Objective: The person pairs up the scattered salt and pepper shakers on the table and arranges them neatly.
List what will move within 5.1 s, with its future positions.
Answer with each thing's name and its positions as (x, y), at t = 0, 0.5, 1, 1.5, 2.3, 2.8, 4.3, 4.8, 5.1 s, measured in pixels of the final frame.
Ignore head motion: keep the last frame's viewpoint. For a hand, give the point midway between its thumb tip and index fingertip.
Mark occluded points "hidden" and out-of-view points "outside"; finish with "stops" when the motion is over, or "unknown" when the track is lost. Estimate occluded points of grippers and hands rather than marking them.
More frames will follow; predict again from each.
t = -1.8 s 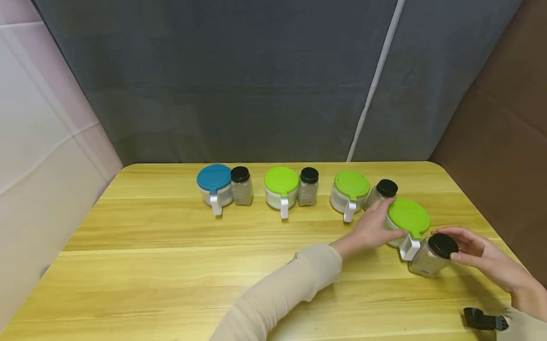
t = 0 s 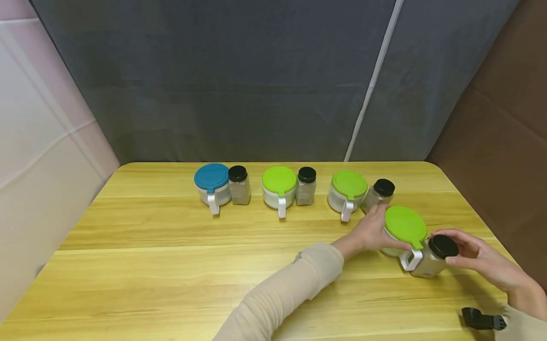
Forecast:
white seasoning pot with green lid: (404, 230) (400, 232) (391, 237) (378, 247) (324, 257) (295, 265) (216, 265) (202, 260) (196, 254)
glass shaker with black cap: (434, 257) (434, 254) (434, 253) (438, 254) (422, 254) (389, 256) (310, 270) (285, 268) (270, 264)
left hand: (386, 223) (382, 225) (373, 230) (360, 242) (306, 251) (279, 259) (200, 259) (186, 254) (181, 248)
right hand: (426, 244) (425, 241) (426, 239) (431, 240) (416, 238) (381, 241) (300, 256) (272, 257) (257, 253)

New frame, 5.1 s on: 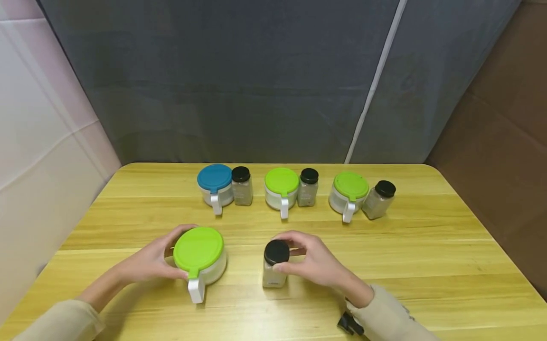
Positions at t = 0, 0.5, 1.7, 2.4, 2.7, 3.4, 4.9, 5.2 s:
white seasoning pot with green lid: (200, 254) (194, 249) (191, 242) (191, 236) (191, 237) (191, 237) (199, 238) (199, 238)
glass shaker with black cap: (275, 263) (252, 255) (226, 248) (225, 243) (225, 244) (227, 245) (231, 242) (231, 242)
left hand: (185, 248) (179, 243) (175, 234) (174, 230) (175, 230) (172, 230) (196, 201) (215, 203)
right hand: (262, 253) (238, 245) (210, 236) (205, 233) (205, 233) (212, 231) (289, 215) (305, 214)

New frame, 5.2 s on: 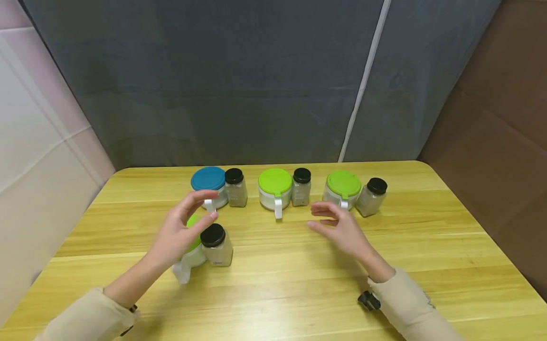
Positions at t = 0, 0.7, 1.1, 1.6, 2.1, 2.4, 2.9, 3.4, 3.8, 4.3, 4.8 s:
left hand: (207, 204) (257, 216) (286, 224) (298, 220) (308, 207) (315, 201) (319, 190) (317, 181) (321, 181) (323, 182) (326, 183)
right hand: (298, 214) (325, 210) (342, 210) (364, 208) (378, 199) (381, 197) (381, 192) (374, 187) (370, 185) (367, 185) (365, 186)

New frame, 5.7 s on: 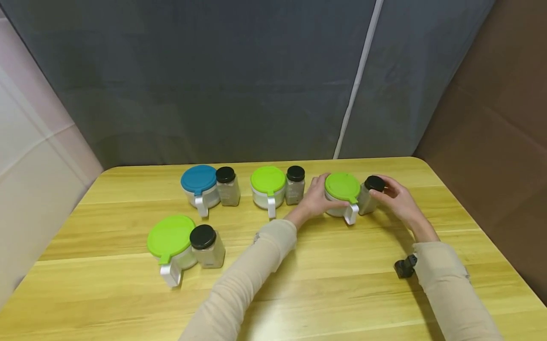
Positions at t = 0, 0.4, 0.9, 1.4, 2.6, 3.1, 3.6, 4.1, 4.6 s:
white seasoning pot with green lid: (342, 192) (343, 194) (345, 198) (347, 204) (337, 238) (318, 249) (296, 254) (285, 255) (279, 253)
glass shaker with black cap: (370, 194) (371, 195) (372, 196) (374, 198) (370, 215) (363, 225) (350, 233) (333, 240) (320, 242)
left hand: (325, 187) (327, 189) (329, 193) (331, 199) (320, 233) (302, 242) (281, 245) (270, 248) (265, 247)
right hand: (360, 183) (360, 184) (362, 186) (364, 188) (361, 204) (355, 212) (341, 220) (322, 227) (309, 231)

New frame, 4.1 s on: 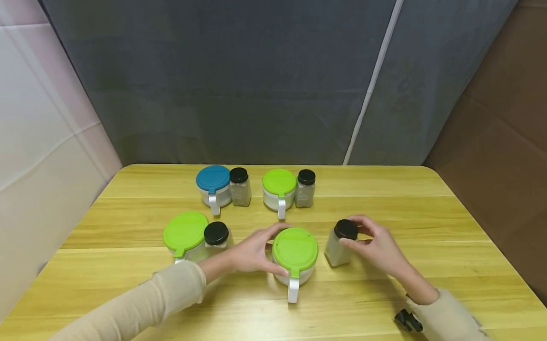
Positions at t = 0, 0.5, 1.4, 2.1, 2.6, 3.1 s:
white seasoning pot with green lid: (295, 254) (290, 251) (286, 247) (281, 242) stops
glass shaker with black cap: (341, 242) (328, 245) (320, 242) (315, 240) (311, 242) (310, 242)
left hand: (280, 247) (275, 246) (269, 241) (263, 235) (259, 233) (259, 233)
right hand: (331, 229) (318, 233) (307, 233) (301, 231) (298, 233) (296, 234)

